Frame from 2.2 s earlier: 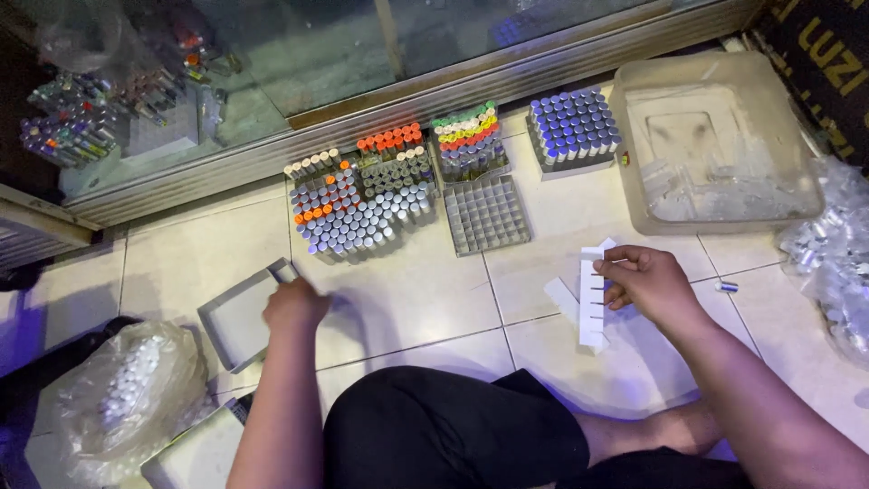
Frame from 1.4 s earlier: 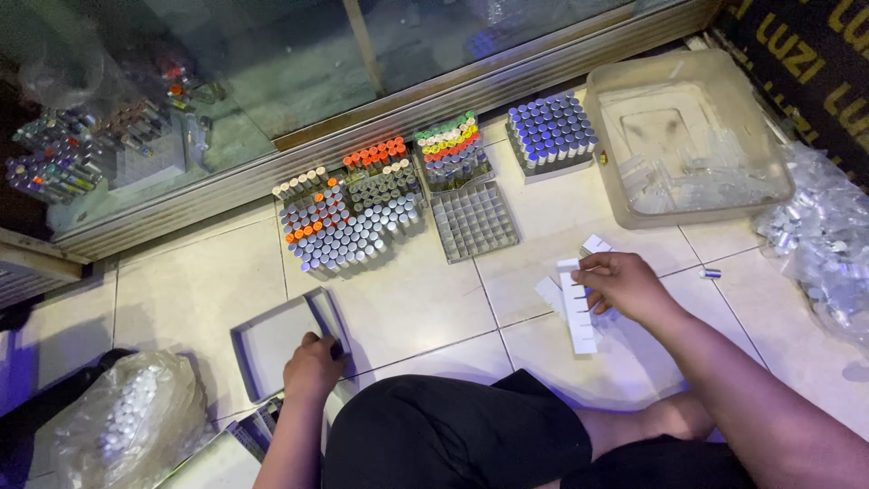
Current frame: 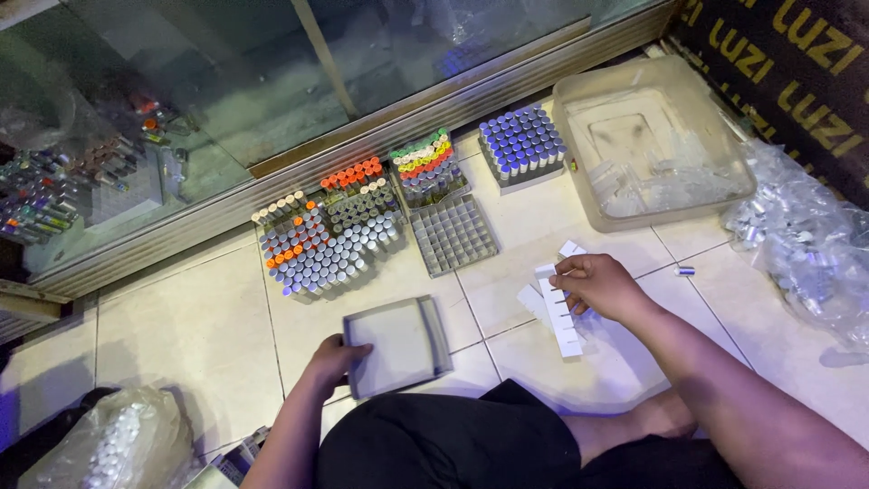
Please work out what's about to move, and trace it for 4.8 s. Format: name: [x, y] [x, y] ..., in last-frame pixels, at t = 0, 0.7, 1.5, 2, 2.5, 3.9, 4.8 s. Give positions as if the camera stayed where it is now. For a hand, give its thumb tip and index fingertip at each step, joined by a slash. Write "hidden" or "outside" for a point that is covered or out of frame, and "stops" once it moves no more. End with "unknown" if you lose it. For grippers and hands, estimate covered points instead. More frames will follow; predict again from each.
shallow gray cardboard tray: [390, 348] [475, 329] [489, 324] stops
shallow gray cardboard tray: [436, 336] [522, 323] [537, 311] [537, 311] [537, 311] hidden hidden
gray tray with divider grid: [454, 235] [454, 235] [454, 235] [454, 235] [461, 233] [474, 237] [336, 282]
white slotted divider strip: [559, 311] [568, 305] [570, 302] [571, 303] [568, 305] [571, 298] [474, 283]
left hand: [376, 346]/[358, 343] [455, 329]/[443, 323] [429, 261]/[421, 270] [441, 265]/[439, 269] [448, 259]/[434, 267] [443, 261]/[443, 264] [294, 330]/[294, 328]
right hand: [555, 281]/[557, 274] [566, 274]/[568, 267] [567, 271]/[568, 267] [568, 272]/[568, 268] [566, 274]/[565, 271] [570, 267]/[572, 265] [467, 253]/[475, 248]

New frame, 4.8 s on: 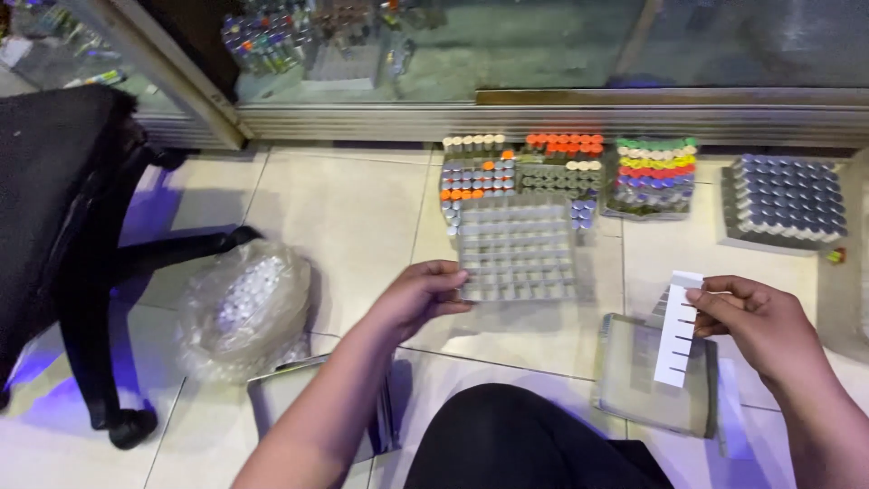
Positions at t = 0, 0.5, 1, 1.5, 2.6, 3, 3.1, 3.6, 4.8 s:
gray tray with divider grid: [516, 250] [375, 256] [375, 275] stops
stack of gray cardboard trays: [320, 407] [320, 407] [320, 407] [320, 407] [382, 397] [434, 361] [449, 350] [522, 321] [637, 277]
white slotted divider strip: [678, 329] [647, 323] [640, 332] [660, 348] [763, 405] [832, 450] [825, 445] [830, 448] [813, 460]
left hand: [464, 278]/[461, 276] [343, 284]/[339, 286] [349, 291]/[332, 296] [277, 420]/[275, 367] [353, 375]/[366, 374] [403, 337]/[410, 334] [419, 326]/[426, 327] [488, 299]/[492, 298] [570, 266]/[560, 256]
right hand: [691, 294]/[697, 292] [656, 286]/[662, 287] [647, 295]/[655, 298] [667, 312]/[676, 311] [774, 365]/[780, 364] [845, 404]/[848, 400] [836, 403]/[838, 398] [843, 409]/[843, 405] [815, 423]/[815, 429]

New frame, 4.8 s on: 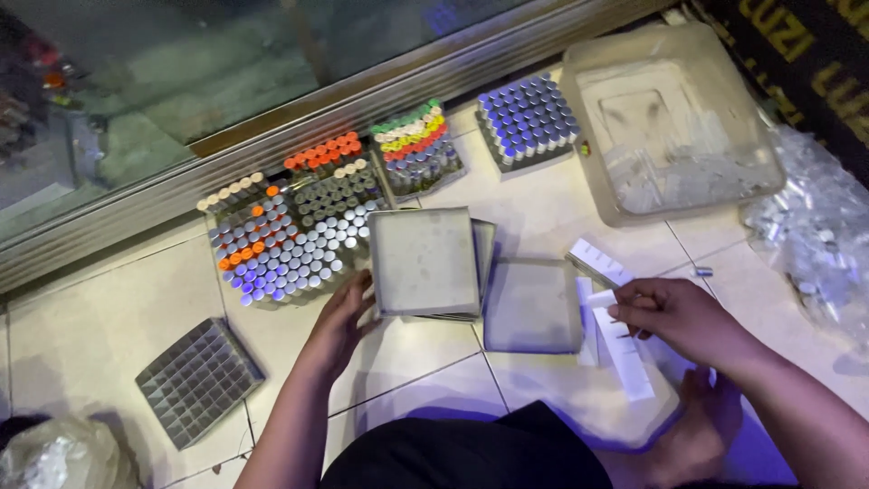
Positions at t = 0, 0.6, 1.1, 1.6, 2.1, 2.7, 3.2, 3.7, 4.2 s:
shallow gray cardboard tray: [532, 306] [532, 306] [532, 306] [532, 306] [532, 306] [532, 306] [522, 306] [516, 312] [431, 352]
stack of gray cardboard trays: [426, 262] [443, 228] [453, 205] [474, 221] stops
left hand: [355, 287]/[366, 268] [407, 263]/[399, 245] [404, 225]/[413, 232] [346, 331]/[345, 342] [237, 381]/[247, 363] [490, 333]/[458, 314] [492, 316]/[480, 307] [489, 331]/[475, 320] [393, 358]/[383, 342]
right hand: [610, 313]/[614, 317] [606, 313]/[608, 317] [607, 312]/[610, 316] [613, 315]/[617, 317] [614, 316]/[613, 308] [628, 309]/[630, 304] [624, 312]/[617, 305] stops

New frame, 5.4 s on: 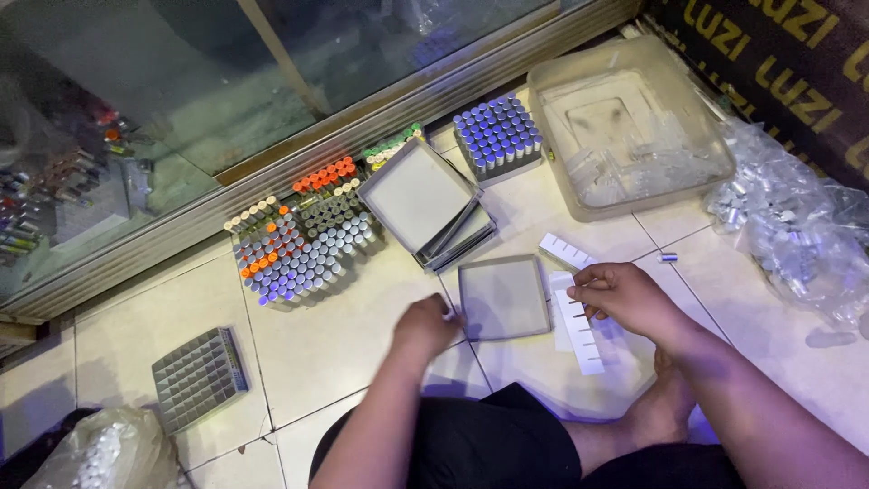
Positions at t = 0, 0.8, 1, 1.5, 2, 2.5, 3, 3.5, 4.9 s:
shallow gray cardboard tray: [504, 297] [391, 327] [379, 315] [387, 305] [389, 311] [380, 212] [424, 182] stops
white slotted divider strip: [578, 326] [585, 326] [586, 326] [579, 328] [571, 336] [582, 328] [577, 328] [549, 331] [526, 307]
left hand: [462, 320]/[448, 316] [354, 352]/[353, 361] [366, 355]/[368, 364] [363, 334]/[356, 333] [363, 350]/[359, 347] [364, 272]/[356, 269] [402, 232]/[383, 233] [538, 320]/[525, 302] [518, 290]/[518, 271]
right hand: [571, 294]/[572, 289] [576, 297]/[576, 289] [577, 296]/[580, 290] [571, 302]/[573, 295] [562, 306]/[559, 298] [575, 297]/[571, 291] [568, 295]/[564, 290] [547, 300]/[547, 295] [565, 320]/[576, 326]

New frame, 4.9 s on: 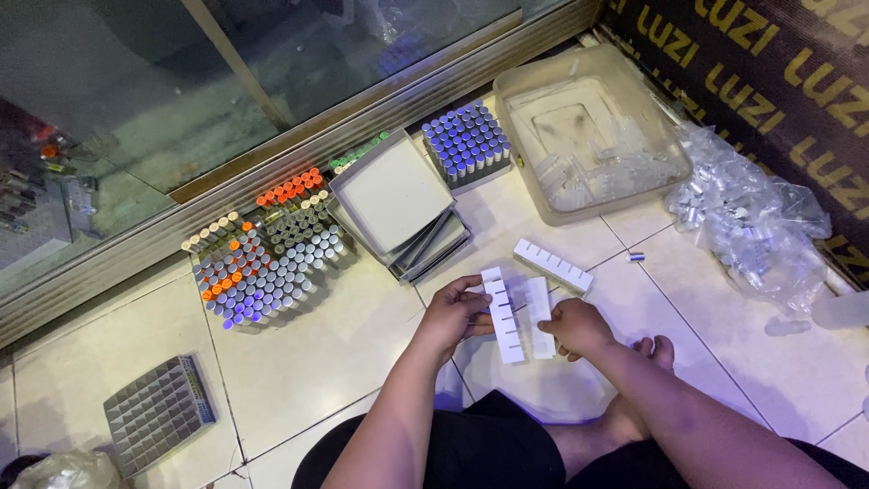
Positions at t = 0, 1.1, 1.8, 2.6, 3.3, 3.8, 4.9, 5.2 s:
white slotted divider strip: [539, 315] [520, 293] [515, 292] [510, 289] [503, 285] [499, 283] [497, 274] [506, 274]
white slotted divider strip: hidden [539, 333] [539, 333] [539, 333] [539, 333] [542, 314] [520, 295] [523, 297]
right hand: [542, 325]/[552, 330] [526, 305]/[528, 297] [522, 306]/[522, 297] [524, 310]/[514, 306] [544, 321]/[560, 325] [540, 327]/[555, 328] [520, 313]/[521, 307] [517, 315]/[518, 309]

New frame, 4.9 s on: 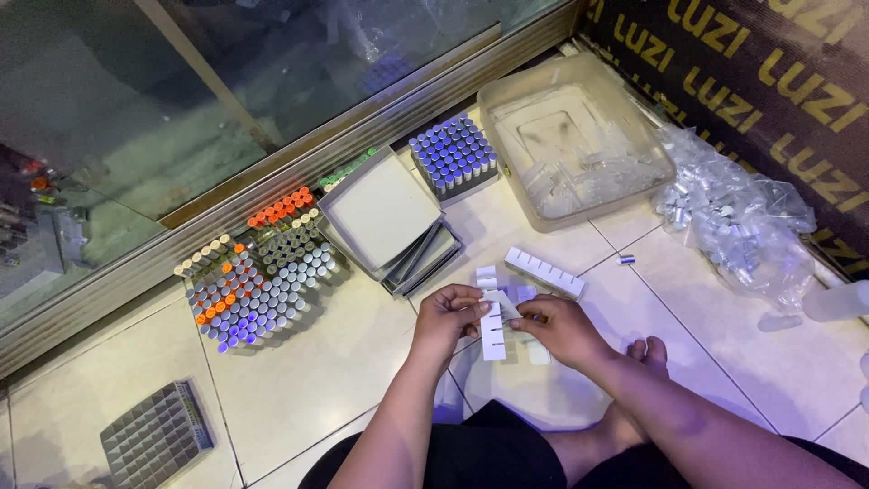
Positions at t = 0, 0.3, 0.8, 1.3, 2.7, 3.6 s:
white slotted divider strip: [505, 306] [506, 307] [495, 304] [492, 303] [479, 294] [489, 294]
white slotted divider strip: [538, 349] [538, 349] [538, 349] [532, 324] [511, 308] [512, 311]
left hand: [492, 306]/[481, 297] [497, 313]/[490, 293] [498, 312]/[493, 294] [495, 310]/[489, 292] [493, 311]/[488, 282] [501, 316]/[495, 283]
right hand: [513, 320]/[514, 314] [511, 323]/[511, 317] [521, 332]/[521, 315] [531, 335]/[549, 335] [520, 323]/[518, 319] [513, 323]/[513, 314]

